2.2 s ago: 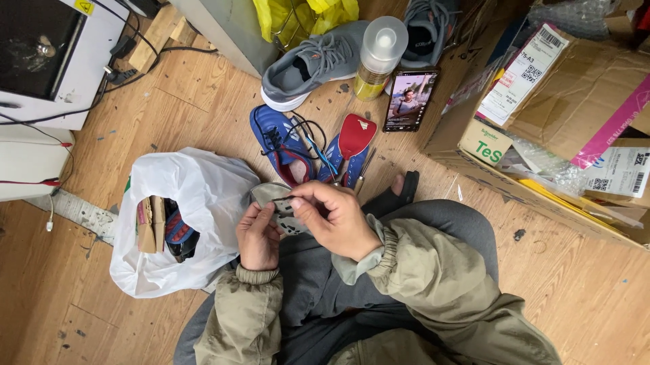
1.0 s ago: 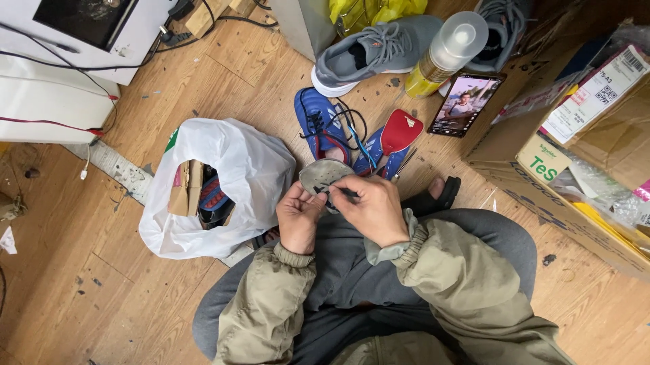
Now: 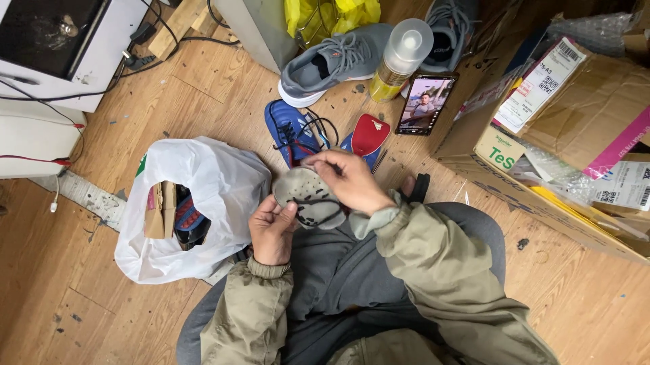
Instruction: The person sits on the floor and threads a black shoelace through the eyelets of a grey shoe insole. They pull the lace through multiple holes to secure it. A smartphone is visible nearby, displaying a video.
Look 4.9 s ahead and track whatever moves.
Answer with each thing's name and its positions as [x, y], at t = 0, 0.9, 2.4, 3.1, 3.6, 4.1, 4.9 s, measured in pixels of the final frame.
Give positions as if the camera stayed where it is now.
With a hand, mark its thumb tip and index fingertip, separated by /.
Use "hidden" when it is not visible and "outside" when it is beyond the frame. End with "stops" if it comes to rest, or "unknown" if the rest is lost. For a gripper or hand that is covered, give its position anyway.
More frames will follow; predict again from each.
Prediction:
grey perforated insole: [307, 196] [304, 221] [334, 275] [306, 221] [305, 214] stops
black shoelace: [318, 210] [309, 236] [326, 200] [330, 153] [320, 173] [309, 189] [307, 195]
left hand: [293, 206]/[288, 195] [286, 210]/[287, 209] [318, 266]/[323, 256] [295, 224]/[292, 208] [290, 217]/[286, 203] [289, 211]/[285, 202] [294, 210]/[290, 208]
right hand: [319, 166]/[307, 168] [295, 201]/[291, 203] [338, 148]/[333, 145] [372, 113]/[374, 108] [326, 154]/[324, 148] [318, 198]/[315, 206] [325, 198]/[305, 206]

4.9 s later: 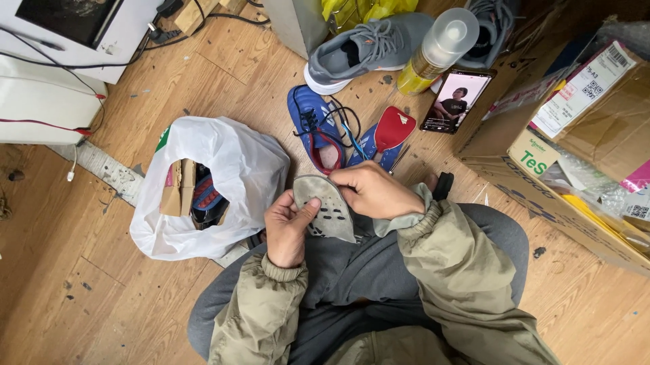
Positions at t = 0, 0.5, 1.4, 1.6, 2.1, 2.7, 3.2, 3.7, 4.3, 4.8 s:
grey perforated insole: [323, 207] [327, 206] [306, 191] [309, 190] [307, 192] [308, 189] [311, 191] [309, 189] [300, 189] [315, 194]
black shoelace: [332, 186] [334, 181] [319, 212] [322, 213] [323, 216] [322, 212] [324, 198] [324, 195] [319, 202] [332, 213]
left hand: [316, 200]/[312, 198] [316, 202]/[316, 199] [304, 195]/[302, 194] [307, 198]/[306, 195] [306, 199]/[308, 199] [305, 197]/[307, 199] [307, 191]/[307, 196] [303, 191]/[305, 194] stops
right hand: [350, 190]/[329, 197] [340, 185]/[331, 193] [319, 196]/[306, 188] [316, 194]/[310, 196] [309, 203]/[310, 204] [315, 196]/[312, 194] [310, 212]/[312, 215] [309, 216]/[312, 217] [313, 228]/[314, 228] [385, 250]/[369, 256]

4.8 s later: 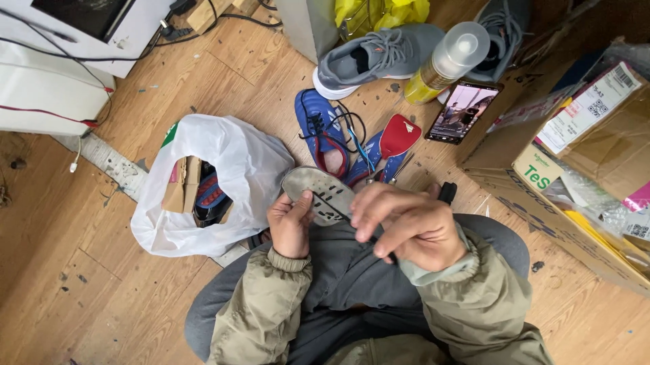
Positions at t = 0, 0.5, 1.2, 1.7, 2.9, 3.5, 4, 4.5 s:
grey perforated insole: [320, 195] [312, 194] [315, 192] [314, 191] [324, 211] [327, 214] stops
black shoelace: [341, 214] [315, 196] [326, 196] [329, 192] [334, 230] [331, 228] [336, 185] [327, 226]
left hand: [307, 193]/[308, 196] [298, 190]/[299, 194] [305, 192]/[305, 188] [306, 192]/[306, 190] [312, 201]/[308, 201] [315, 204]/[311, 203] stops
right hand: [392, 253]/[376, 258] [326, 197]/[326, 208] [326, 191]/[324, 202] [330, 190]/[328, 198] [331, 199]/[322, 198] [335, 179]/[330, 176] [339, 171]/[338, 171] [333, 190]/[332, 192]

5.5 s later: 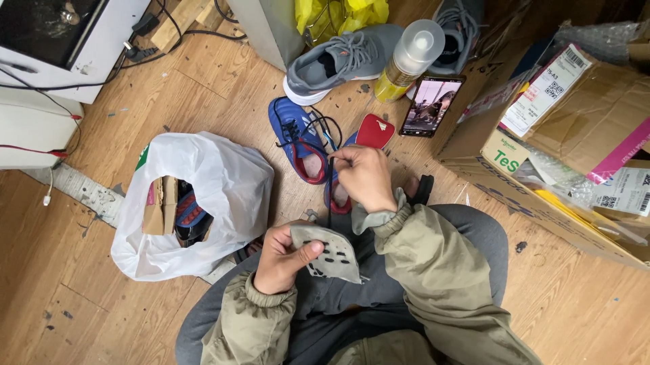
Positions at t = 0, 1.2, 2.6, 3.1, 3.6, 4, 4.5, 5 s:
grey perforated insole: [328, 252] [278, 213] [289, 219] [290, 217] [289, 217] [291, 217] [290, 216] [279, 211]
black shoelace: [330, 195] [306, 174] [302, 176] [295, 180] [312, 196] [309, 198] [288, 217] [295, 187]
left hand: [322, 246]/[321, 243] [269, 207]/[265, 207] [278, 209]/[273, 205] [276, 206]/[271, 207] [277, 207]/[271, 206] [281, 209]/[274, 205] [277, 202]/[273, 204] [286, 204]/[280, 206]
right hand: [339, 162]/[331, 163] [361, 189]/[328, 166] [305, 181]/[293, 185] [302, 178]/[295, 177] [305, 204]/[299, 205] [306, 206]/[298, 209] [288, 212]/[280, 208] [285, 207]/[289, 213]

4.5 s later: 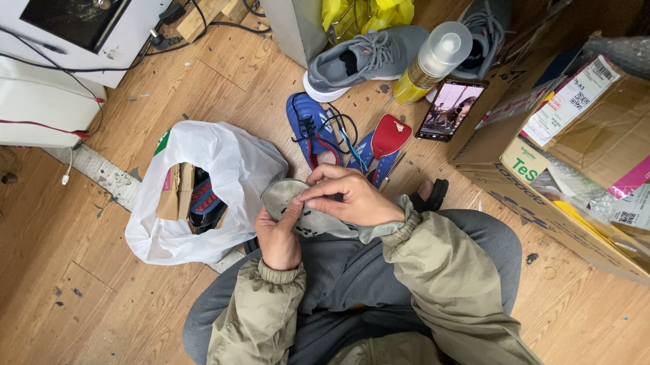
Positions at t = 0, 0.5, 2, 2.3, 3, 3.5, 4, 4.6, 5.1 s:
grey perforated insole: [307, 210] [297, 205] [307, 198] [304, 202] [312, 204] [316, 204] [312, 203] [314, 208] [321, 222]
black shoelace: [308, 211] [316, 181] [318, 212] [317, 200] [319, 181] [320, 181] [314, 182] [335, 209] [321, 188]
left hand: [295, 196]/[291, 197] [304, 198]/[298, 200] [299, 190]/[293, 182] [293, 187]/[286, 190] [309, 196]/[303, 189] [312, 196]/[310, 192] [309, 196]/[305, 192] [310, 195]/[296, 191] [313, 207]/[301, 205]
right hand: [308, 206]/[300, 201] [305, 201]/[308, 207] [327, 292]/[342, 297] [335, 245]/[331, 250] [320, 188]/[327, 170] [319, 186]/[326, 172] [316, 189]/[319, 173] [314, 184]/[312, 182] [335, 158]/[329, 163]

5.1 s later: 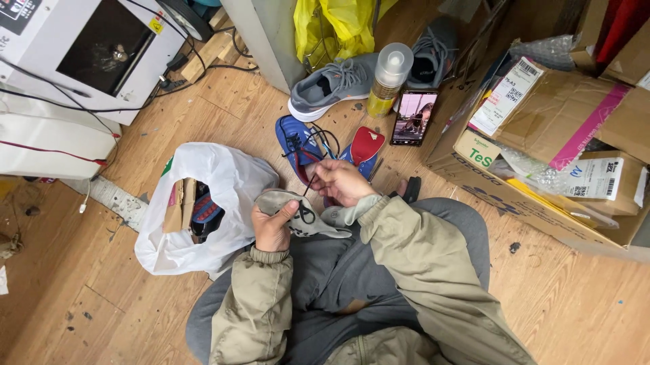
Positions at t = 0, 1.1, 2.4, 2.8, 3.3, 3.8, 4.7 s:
grey perforated insole: [303, 215] [324, 264] [304, 227] [291, 210] [285, 215] [283, 209] [342, 209]
black shoelace: [307, 193] [350, 227] [299, 204] [287, 184] [289, 191] [289, 183] [360, 185]
left hand: [295, 201]/[285, 201] [325, 257]/[308, 245] [299, 211]/[293, 211] [297, 201]/[293, 200] [294, 208]/[291, 208] [295, 203]/[290, 205] [341, 207]/[338, 200]
right hand: [316, 166]/[312, 171] [358, 179]/[353, 181] [304, 205]/[305, 193] [297, 202]/[289, 197] [290, 209]/[290, 214] [285, 232]/[283, 244] [385, 146]/[388, 147]

